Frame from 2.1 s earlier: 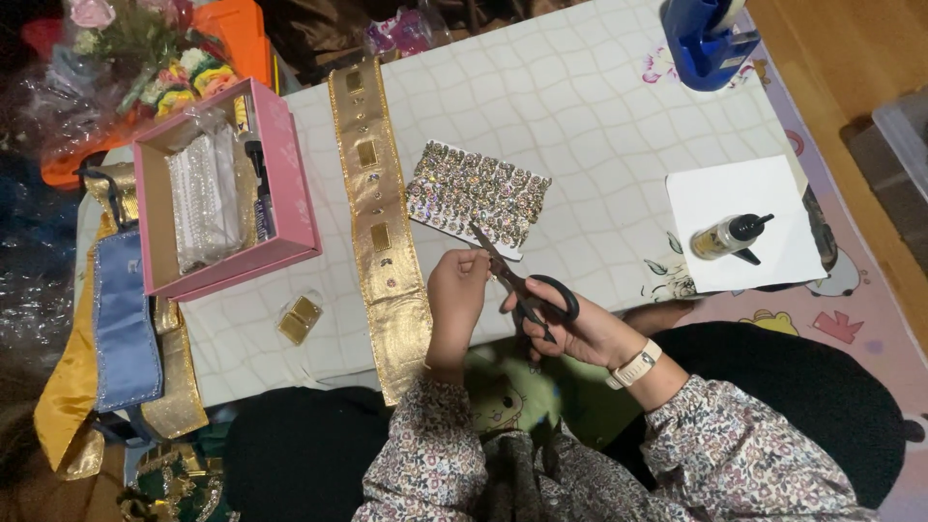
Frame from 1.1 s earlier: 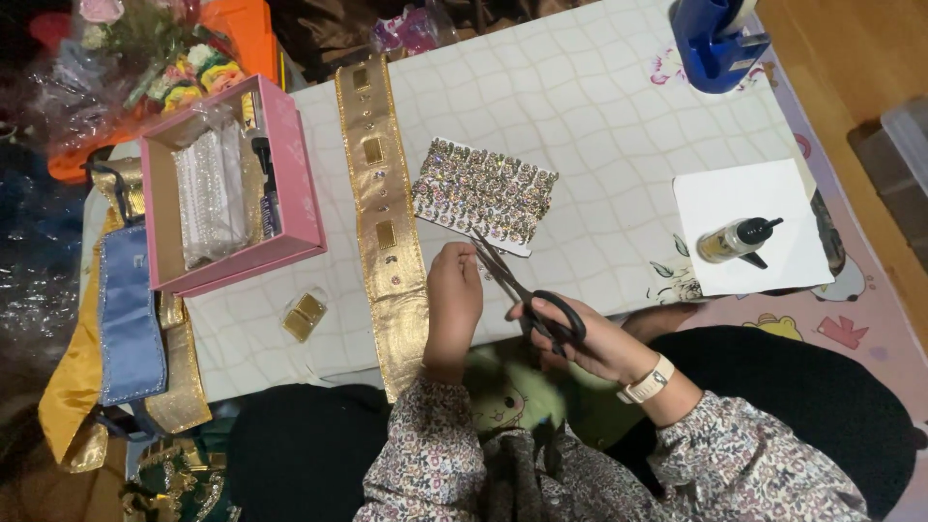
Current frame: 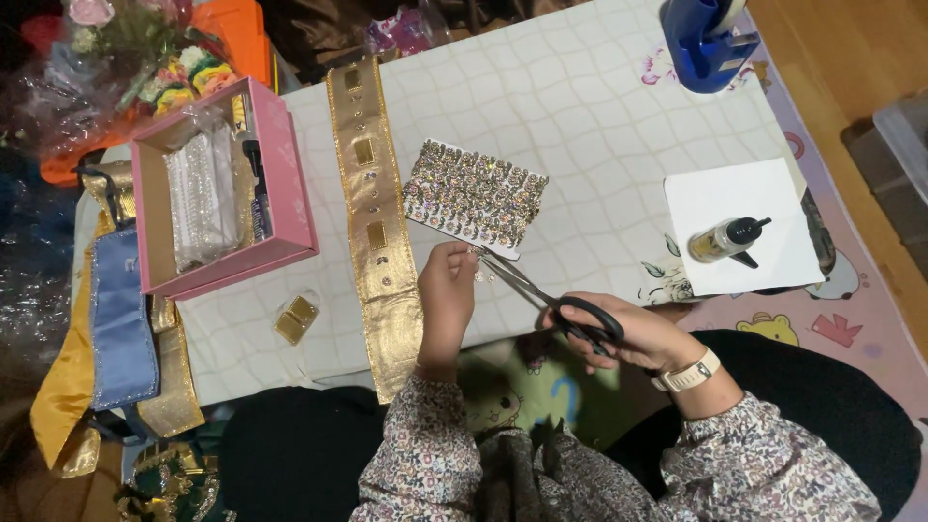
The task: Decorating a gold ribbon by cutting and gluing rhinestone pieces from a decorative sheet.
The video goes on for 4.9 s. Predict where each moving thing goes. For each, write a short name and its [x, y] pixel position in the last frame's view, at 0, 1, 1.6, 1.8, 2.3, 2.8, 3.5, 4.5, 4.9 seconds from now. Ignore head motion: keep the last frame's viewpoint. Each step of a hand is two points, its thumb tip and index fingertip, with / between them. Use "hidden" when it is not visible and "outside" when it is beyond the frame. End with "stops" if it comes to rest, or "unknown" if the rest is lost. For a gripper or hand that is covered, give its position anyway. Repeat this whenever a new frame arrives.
black-handled scissors: [551, 302] [524, 288] [515, 288] [512, 289] [505, 298] [494, 305] [487, 250] [490, 259] [490, 259]
small rhinestone piece: [478, 261] [484, 265] [484, 261] [484, 263] [480, 261] [471, 265] [435, 289] [436, 290] [441, 297]
left hand: [468, 257]/[464, 248] [478, 260]/[477, 255] [478, 260]/[475, 257] [478, 261]/[474, 257] [477, 265]/[461, 253] [471, 271]/[460, 257] [423, 283]/[416, 269] [423, 296]/[418, 283] [438, 308]/[437, 300]
right hand: [562, 303]/[559, 316] [535, 274]/[537, 310] [524, 287]/[531, 304] [520, 290]/[525, 304] [507, 306]/[512, 317] [494, 328]/[502, 314] [505, 288]/[513, 251] [448, 299]/[445, 293] [449, 299]/[449, 298]

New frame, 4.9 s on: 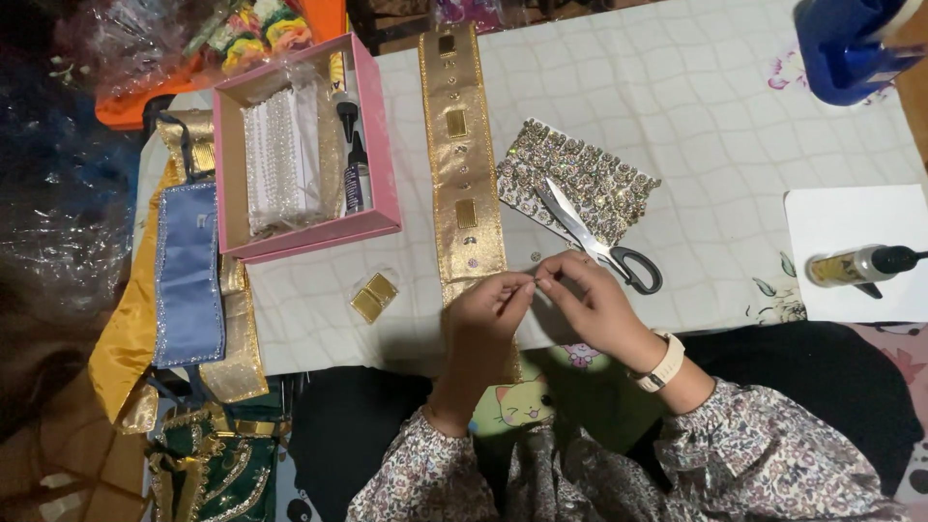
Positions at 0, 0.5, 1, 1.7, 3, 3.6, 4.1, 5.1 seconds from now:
small rhinestone piece: [534, 280] [529, 290] [527, 285] [528, 279] [535, 269] [524, 272] [514, 288] [508, 274]
left hand: [531, 292]/[530, 283] [525, 301]/[524, 299] [520, 298]/[524, 297] [521, 295]/[523, 290] [528, 278]/[527, 272] [518, 281]/[521, 272] [510, 294]/[511, 288] [514, 332]/[503, 305]
right hand: [541, 284]/[540, 283] [533, 290]/[538, 293] [539, 294]/[534, 288] [543, 291]/[537, 280] [551, 275]/[546, 271] [537, 288]/[531, 275] [515, 299]/[515, 291] [522, 282]/[512, 268]

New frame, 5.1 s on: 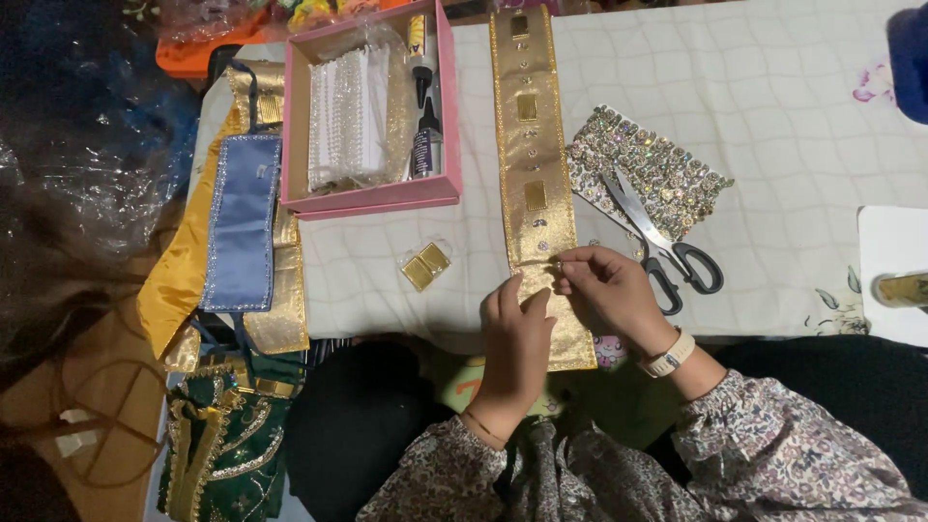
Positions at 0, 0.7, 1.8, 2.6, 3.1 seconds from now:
left hand: [553, 321]/[547, 292] [537, 286]/[537, 280] [537, 278]/[549, 267] [535, 287]/[548, 266] [536, 295]/[550, 271]
right hand: [569, 271]/[560, 256] [564, 263]/[563, 256] [556, 277]/[558, 275] stops

